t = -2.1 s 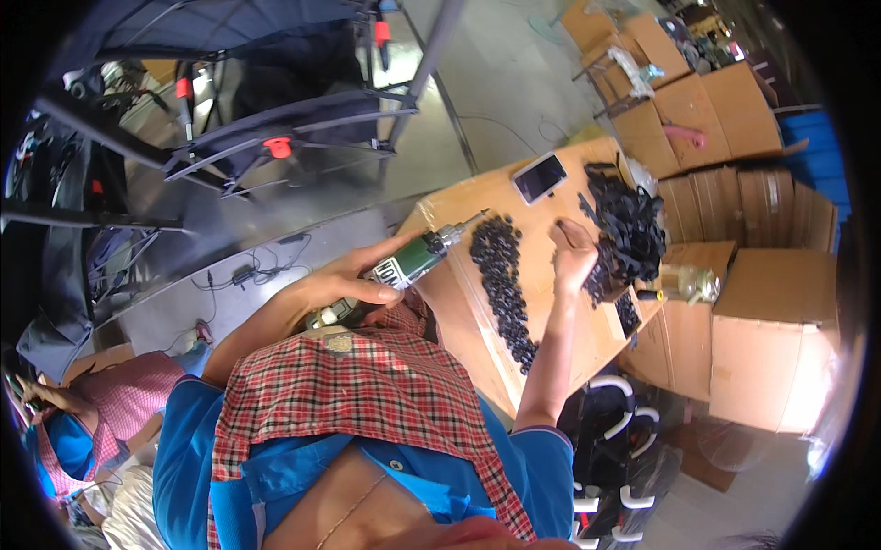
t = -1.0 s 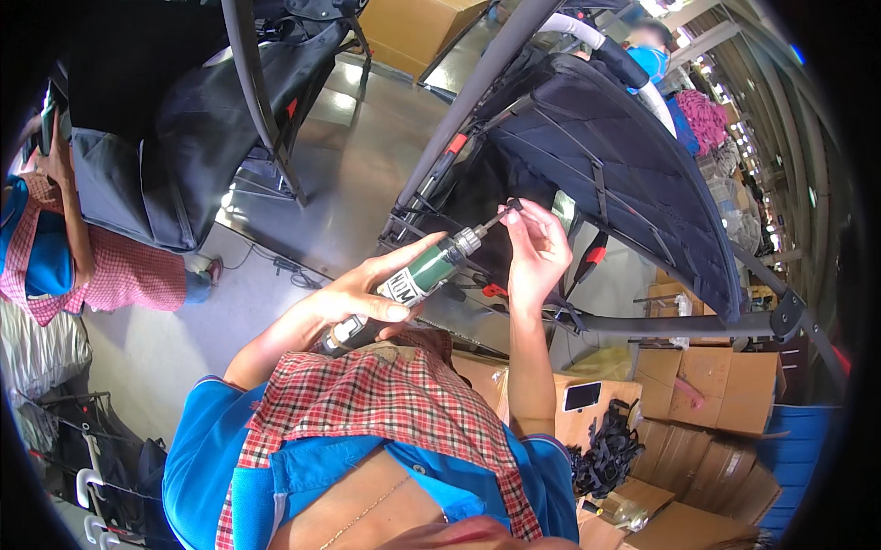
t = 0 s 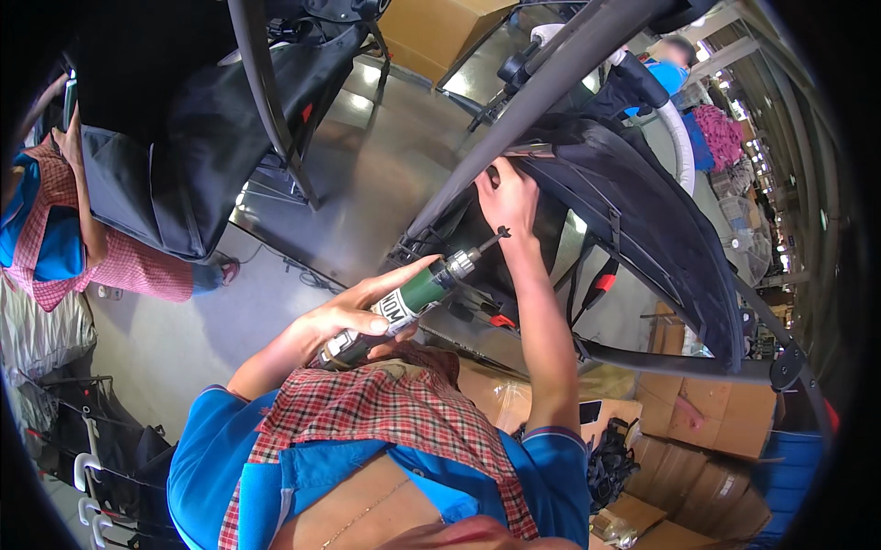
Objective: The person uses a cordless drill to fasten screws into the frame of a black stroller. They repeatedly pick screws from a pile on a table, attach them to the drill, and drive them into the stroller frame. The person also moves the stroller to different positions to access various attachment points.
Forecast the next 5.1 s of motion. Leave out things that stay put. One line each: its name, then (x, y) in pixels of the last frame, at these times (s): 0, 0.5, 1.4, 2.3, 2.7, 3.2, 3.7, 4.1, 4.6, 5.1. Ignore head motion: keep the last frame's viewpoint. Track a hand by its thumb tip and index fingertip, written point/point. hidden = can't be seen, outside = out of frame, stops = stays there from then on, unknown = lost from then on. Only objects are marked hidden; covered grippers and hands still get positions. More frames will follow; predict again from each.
green cordless drill: (407, 300) (429, 283) (455, 228) (458, 229) (506, 378) (506, 442) (517, 458) (512, 460) (502, 461) (499, 465)
black stroller: (585, 220) (584, 222) (578, 211) (560, 220) stops
small black plastic clip with screw: (504, 231) (519, 206) (494, 149) hidden hidden hidden hidden hidden hidden hidden
left hand: (389, 329)/(436, 261) (429, 307)/(457, 240) (481, 247)/(454, 192) (472, 257)/(464, 196) (487, 398)/(523, 358) (508, 455)/(513, 430) (525, 474)/(519, 445) (520, 476)/(511, 447) (508, 478)/(502, 447) (503, 480)/(503, 449)
right hand: (479, 161)/(489, 158) (480, 152)/(493, 166) (496, 155)/(494, 153) (501, 189)/(503, 185) (466, 324)/(481, 295) (521, 492)/(527, 492) (528, 479)/(538, 477) (518, 478)/(523, 478) (522, 476)/(523, 478) (527, 480)/(529, 477)

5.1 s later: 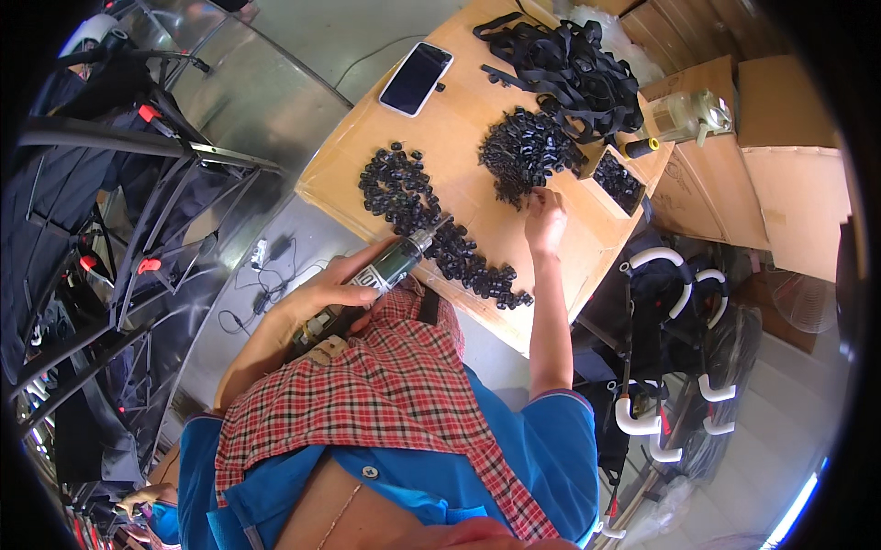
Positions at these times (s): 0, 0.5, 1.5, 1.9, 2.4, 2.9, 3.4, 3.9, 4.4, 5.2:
green cordless drill: (380, 274) (397, 270) (388, 267) (348, 266) (216, 297) (137, 319) (131, 296) (133, 204) (140, 187) (154, 170)
small black plastic clip with screw: hidden hidden (541, 182) (470, 146) (264, 155) (100, 218) (98, 197) (129, 119) (135, 113) hidden
left hand: (373, 298)/(391, 242) (401, 307)/(421, 232) (385, 300)/(403, 235) (343, 301)/(376, 219) (200, 339)/(238, 238) (131, 362)/(139, 258) (121, 329)/(131, 243) (134, 206)/(131, 172) (144, 183)/(135, 161) (163, 174)/(145, 151)
right hand: (537, 195)/(535, 190) (491, 199)/(479, 203) (538, 182)/(539, 176) (469, 158)/(472, 140) (278, 168)/(257, 149) (143, 76)/(140, 72) (158, 87)/(154, 85) (141, 109)/(137, 99) (146, 111)/(145, 94) (155, 93)/(151, 90)

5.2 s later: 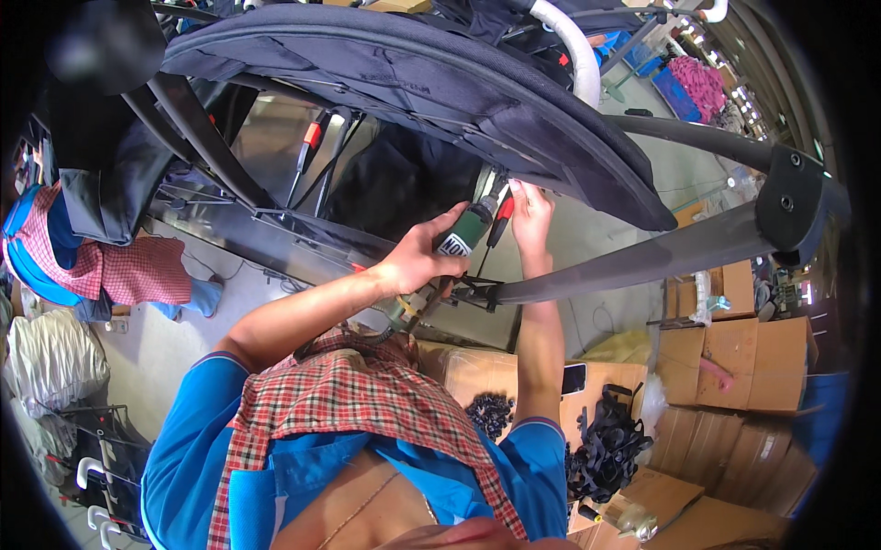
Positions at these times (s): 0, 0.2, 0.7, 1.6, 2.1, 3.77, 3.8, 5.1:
green cordless drill: (458, 239) (460, 235) (193, 239) (269, 212) (258, 331) (427, 467) (428, 467) (390, 448)
black stroller: (434, 137) (434, 137) (428, 141) (404, 206) (417, 224) stops
left hand: (466, 268)/(467, 208) (469, 263)/(466, 204) (171, 239)/(215, 219) (319, 168)/(332, 168) (285, 317)/(288, 329) (416, 494)/(448, 454) (416, 494)/(448, 453) (364, 499)/(440, 402)
right hand: (514, 180)/(515, 171) (514, 181)/(511, 175) (504, 215)/(503, 208) (522, 221)/(519, 223) (558, 439)/(555, 436) (493, 468)/(492, 462) (493, 468)/(492, 463) (539, 394)/(562, 377)

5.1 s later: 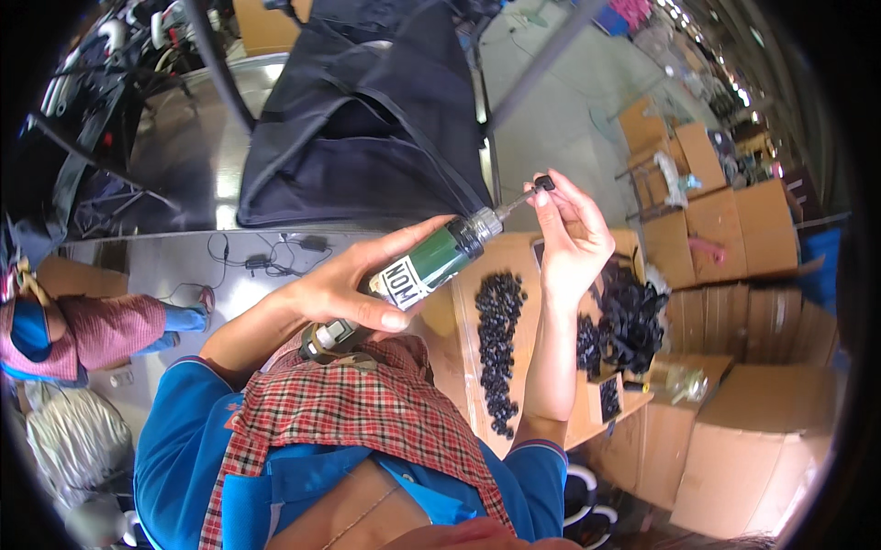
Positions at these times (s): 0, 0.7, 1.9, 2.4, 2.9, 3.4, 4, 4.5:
green cordless drill: (416, 272) (144, 183) (147, 157) (159, 140) (157, 127) (157, 71) (183, 50) (193, 111)
black stroller: (372, 103) (379, 103) (426, 128) (251, 31) (192, 24) (219, 26) (229, 15) (269, 27)
small black plastic clip with screw: (544, 183) (203, 55) (194, 60) (204, 44) (194, 31) outside outside hidden
left hand: (406, 333)/(450, 224) (108, 224)/(189, 127) (112, 191)/(178, 117) (128, 171)/(193, 101) (124, 163)/(188, 93) (130, 105)/(196, 20) (167, 84)/outside (172, 115)/(218, 65)
right hand: (539, 195)/(552, 170) (373, 100)/(388, 71) (482, 120)/(490, 114) outside outside outside outside outside

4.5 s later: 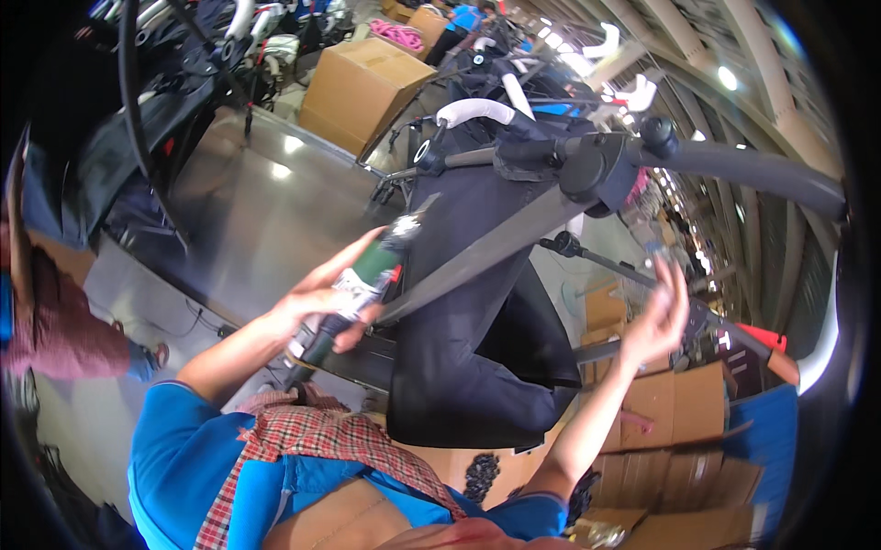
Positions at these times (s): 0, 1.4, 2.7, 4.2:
green cordless drill: (355, 289) (299, 362) (361, 350) (323, 344)
black stroller: (482, 275) (482, 275) (525, 146) hidden
black stroller: (103, 137) (228, 181) (295, 195) (558, 349)
left hand: (349, 299)/(382, 232) (278, 340)/(280, 346) (373, 336)/(367, 342) (374, 294)/(364, 288)
right hand: (660, 285)/(677, 264) (322, 233)/(318, 226) (580, 188)/(561, 190) (560, 375)/(559, 370)

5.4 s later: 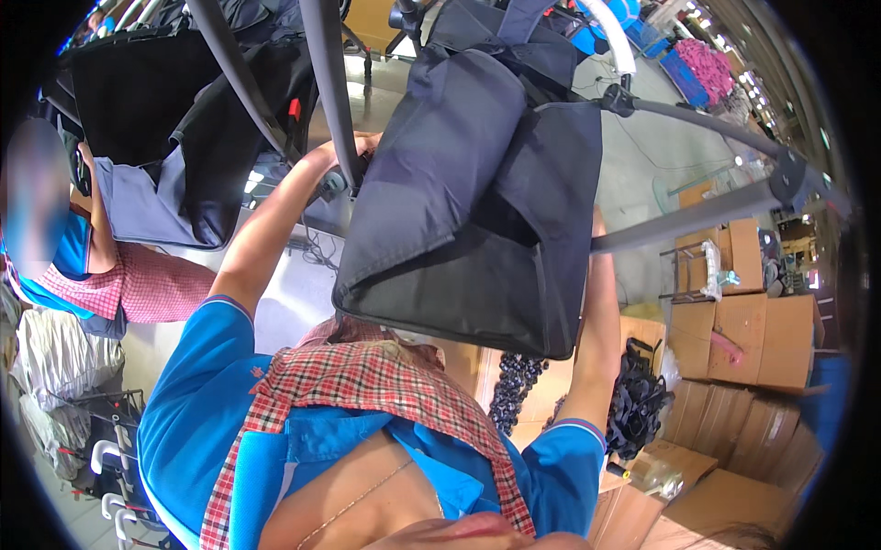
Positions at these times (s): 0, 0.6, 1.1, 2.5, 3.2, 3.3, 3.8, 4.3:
green cordless drill: (335, 179) (329, 321) (449, 344) (491, 398) (517, 400) (519, 394) (395, 305) (222, 206)
black stroller: (475, 192) (477, 183) (477, 183) (477, 183) (477, 183) (477, 183) (477, 183) (502, 156)
small black plastic clip with screw: hidden hidden hidden hidden (622, 371) (634, 349) (578, 224) (348, 31)
left hand: (389, 134)/(390, 140) (369, 302)/(373, 296) (456, 367)/(466, 338) (484, 410)/(505, 392) (494, 443)/(545, 373) (498, 445)/(556, 353) (358, 381)/(463, 241) (174, 283)/(295, 131)
right hand: (584, 188)/(573, 192) (573, 402)/(569, 400) (539, 422)/(541, 424) (553, 410)/(551, 401) (616, 377)/(629, 370) (625, 355)/(643, 347) (569, 261)/(588, 225) (526, 103)/(538, 109)

